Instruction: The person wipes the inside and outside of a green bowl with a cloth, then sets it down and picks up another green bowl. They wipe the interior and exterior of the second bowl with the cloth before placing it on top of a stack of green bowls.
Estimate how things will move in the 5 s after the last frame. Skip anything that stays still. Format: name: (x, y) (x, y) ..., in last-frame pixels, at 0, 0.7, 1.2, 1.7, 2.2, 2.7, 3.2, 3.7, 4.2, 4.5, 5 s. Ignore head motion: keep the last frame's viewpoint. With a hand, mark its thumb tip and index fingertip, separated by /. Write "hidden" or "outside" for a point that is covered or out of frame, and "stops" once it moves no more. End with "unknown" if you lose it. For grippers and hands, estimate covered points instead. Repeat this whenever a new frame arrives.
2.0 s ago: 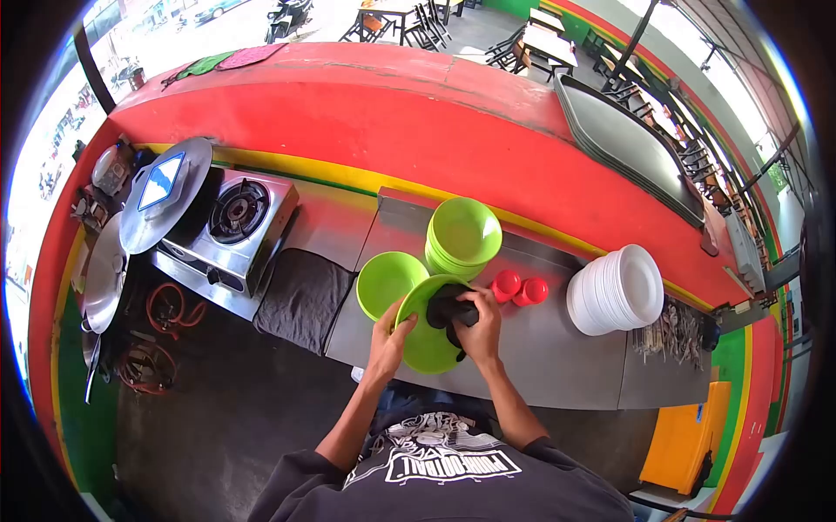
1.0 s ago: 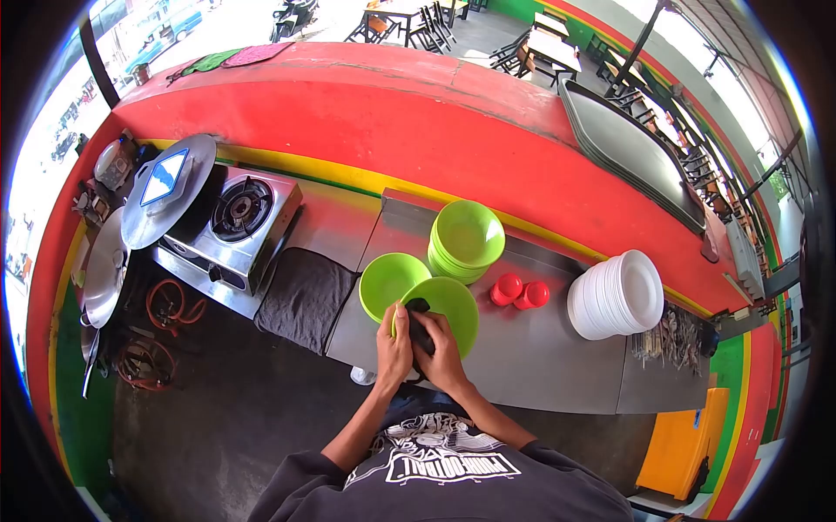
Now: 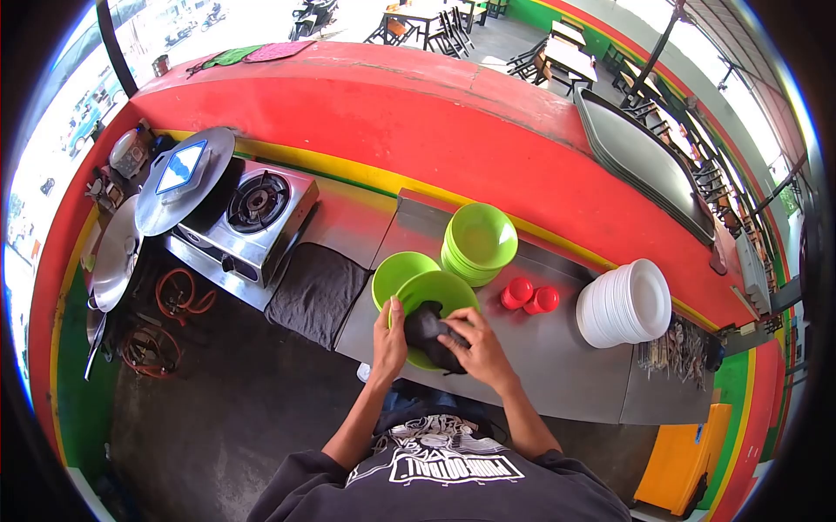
green plastic bowl: (435, 317) (431, 323) (450, 343) (449, 325) (439, 339) (440, 352) (439, 324) (440, 360) (458, 324) (435, 359) (437, 318)
pink and dark gray cloth: (432, 334) (502, 311) (493, 325) (491, 341) (468, 335) (467, 344) (478, 335) (459, 347) (497, 340) (456, 333) (476, 331)
left hand: (394, 300)/(409, 301) (382, 302)/(407, 298) (409, 311)/(439, 316) (413, 318)/(418, 316) (416, 308)/(422, 336) (438, 312)/(430, 338) (381, 293)/(410, 317) (450, 319)/(436, 340) (415, 310)/(431, 318) (443, 322)/(430, 332) (385, 292)/(413, 307)
right hand: (442, 338)/(445, 322) (508, 314)/(505, 293) (518, 347)/(500, 324) (514, 304)/(503, 299) (478, 308)/(478, 303) (476, 316)/(475, 314) (497, 313)/(489, 308) (457, 316)/(458, 315) (508, 307)/(494, 302) (462, 317)/(463, 308) (489, 312)/(482, 306)

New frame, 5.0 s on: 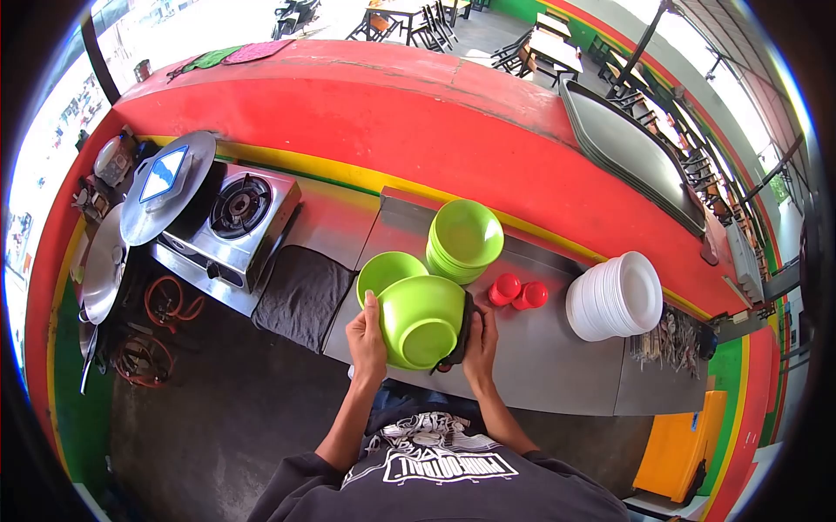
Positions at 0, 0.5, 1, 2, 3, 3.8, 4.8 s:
green plastic bowl: (422, 321) (421, 363) (435, 330) (426, 333) (413, 330) (404, 322) (404, 311)
pink and dark gray cloth: (462, 333) (445, 348) (477, 337) (466, 332) (434, 320) (415, 311) (445, 304)
left hand: (368, 297)/(396, 311) (432, 326)/(416, 342) (393, 315)/(411, 325) (383, 304)/(405, 326) (373, 311)/(400, 321) (353, 306)/(384, 310) (355, 293)/(379, 314)
right hand: (475, 313)/(468, 307) (440, 319)/(442, 317) (488, 306)/(479, 303) (473, 313)/(471, 303) (410, 376)/(409, 349) (391, 363)/(404, 321) (456, 287)/(447, 279)

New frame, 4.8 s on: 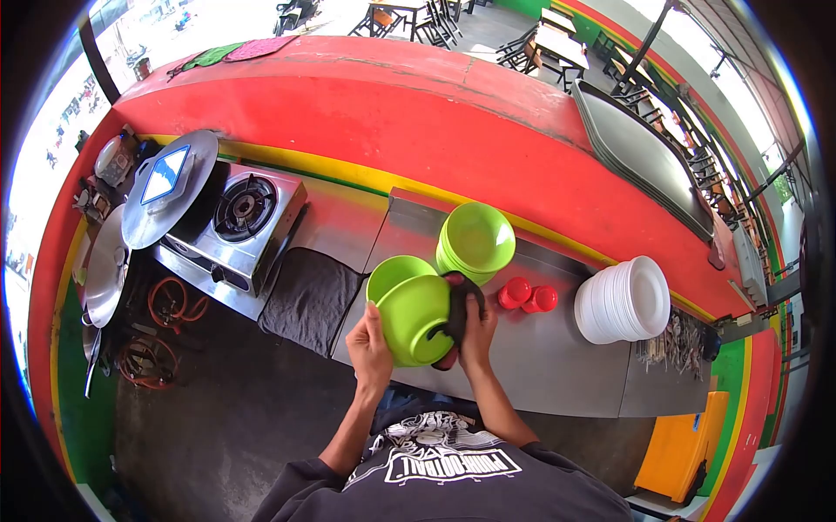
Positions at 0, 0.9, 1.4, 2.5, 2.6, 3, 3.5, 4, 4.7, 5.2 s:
green plastic bowl: (417, 320) (413, 315) (403, 297) (401, 290) stops
green plastic bowl: (479, 236) (479, 236) (479, 236) (479, 236) (479, 236) (479, 236) (477, 232) (486, 233) (497, 279) (471, 309)
pink and dark gray cloth: (458, 313) (460, 330) (441, 328) (513, 306) (515, 313) (536, 276) (510, 242) (521, 247) (566, 282) (487, 297)
left hand: (369, 306)/(393, 326) (382, 304)/(376, 285) (370, 297)/(363, 284) (392, 276)/(370, 263) (396, 269)/(378, 255) (447, 237)/(442, 227) (455, 228)/(449, 216) (471, 227)/(460, 208) (468, 255)/(472, 251) (450, 290)/(455, 281)
right hand: (470, 296)/(461, 288) (455, 313)/(451, 308) (449, 310)/(443, 304) (557, 305)/(541, 287) (552, 308)/(535, 289) (554, 276)/(541, 263) (507, 242)/(505, 236) (534, 245)/(525, 236) (560, 296)/(547, 293) (457, 333)/(461, 322)

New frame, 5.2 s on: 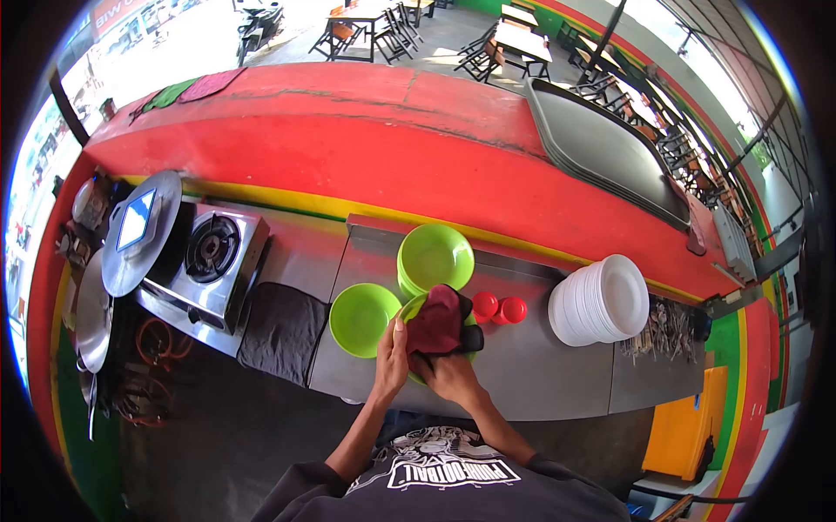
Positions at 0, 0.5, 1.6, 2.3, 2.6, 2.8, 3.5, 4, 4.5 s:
green plastic bowl: (427, 337) (415, 359) (410, 365) (408, 369) (417, 359) (419, 356) (406, 372) (392, 364) (378, 360)
pink and dark gray cloth: (441, 324) (406, 379) (403, 357) (427, 350) (417, 386) (402, 375) (419, 346) (399, 368) (393, 369)
left hand: (400, 323)/(408, 311) (379, 350)/(390, 334) (371, 357)/(379, 336) (384, 356)/(383, 335) (385, 353)/(390, 336) (373, 346)/(386, 330) (374, 351)/(380, 335) (346, 348)/(365, 340) (327, 346)/(349, 334)
right hand: (414, 362)/(418, 350) (389, 385)/(393, 374) (390, 355)/(394, 342) (406, 356)/(418, 350) (394, 392)/(398, 387) (386, 374)/(383, 366) (395, 360)/(401, 345) (366, 403)/(372, 388) (405, 404)/(414, 393)

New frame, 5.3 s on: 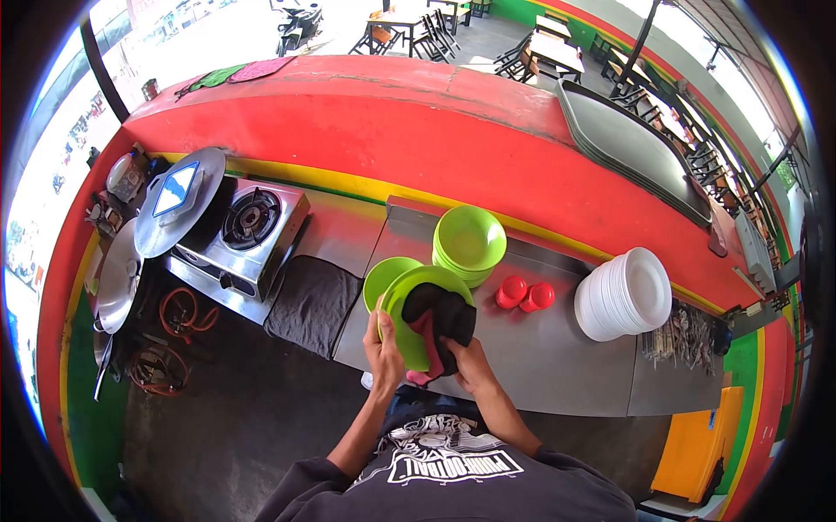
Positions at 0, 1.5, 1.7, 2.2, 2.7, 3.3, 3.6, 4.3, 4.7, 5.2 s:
green plastic bowl: (423, 318) (425, 364) (447, 368) (495, 370) (513, 365) (514, 361) (523, 348) (500, 366) (515, 332) (496, 374)
pink and dark gray cloth: (439, 326) (448, 351) (465, 351) (504, 365) (525, 354) (525, 354) (536, 345) (523, 356) (530, 346) (519, 364)
left hand: (383, 315)/(388, 300) (435, 337)/(443, 324) (458, 342)/(464, 327) (507, 345)/(507, 331) (512, 335)/(510, 326) (529, 334)/(526, 324) (528, 327)/(524, 303) (497, 346)/(499, 334) (499, 342)/(496, 329) (494, 361)/(501, 339)
right hand: (442, 338)/(438, 330) (458, 343)/(454, 331) (470, 338)/(467, 327) (517, 356)/(513, 345) (537, 347)/(534, 339) (533, 353)/(531, 343) (544, 340)/(543, 329) (533, 353)/(533, 353) (535, 349)/(534, 340) (530, 360)/(527, 350)

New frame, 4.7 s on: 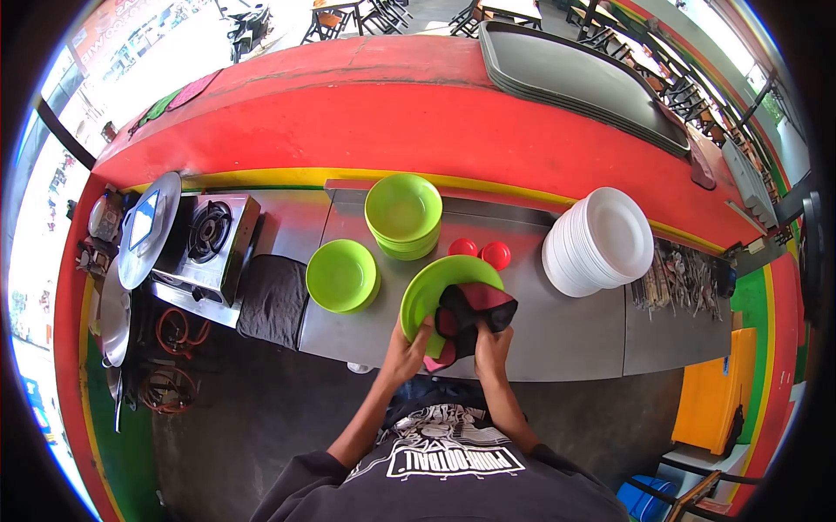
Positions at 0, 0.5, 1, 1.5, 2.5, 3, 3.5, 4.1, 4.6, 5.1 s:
green plastic bowl: (447, 304) (427, 352) (438, 322) (432, 355) (430, 384) (429, 340) (448, 355) (431, 352) (419, 317) (419, 361)
pink and dark gray cloth: (470, 317) (457, 338) (454, 335) (466, 334) (438, 360) (502, 331) (520, 343) (465, 337) (466, 352) (450, 356)
left hand: (422, 318)/(423, 303) (417, 339)/(425, 314) (411, 339)/(416, 320) (419, 350)/(431, 315) (436, 368)/(422, 312) (394, 341)/(394, 316) (382, 324)/(418, 312) (420, 316)/(419, 329) (356, 305)/(388, 301) (398, 311)/(410, 337)
right hand: (477, 319)/(475, 309) (469, 333)/(465, 322) (463, 336)/(462, 324) (474, 336)/(470, 325) (445, 363)/(442, 351) (510, 333)/(504, 311) (503, 331)/(496, 339) (440, 334)/(442, 304) (429, 358)/(445, 330) (424, 371)/(407, 337)

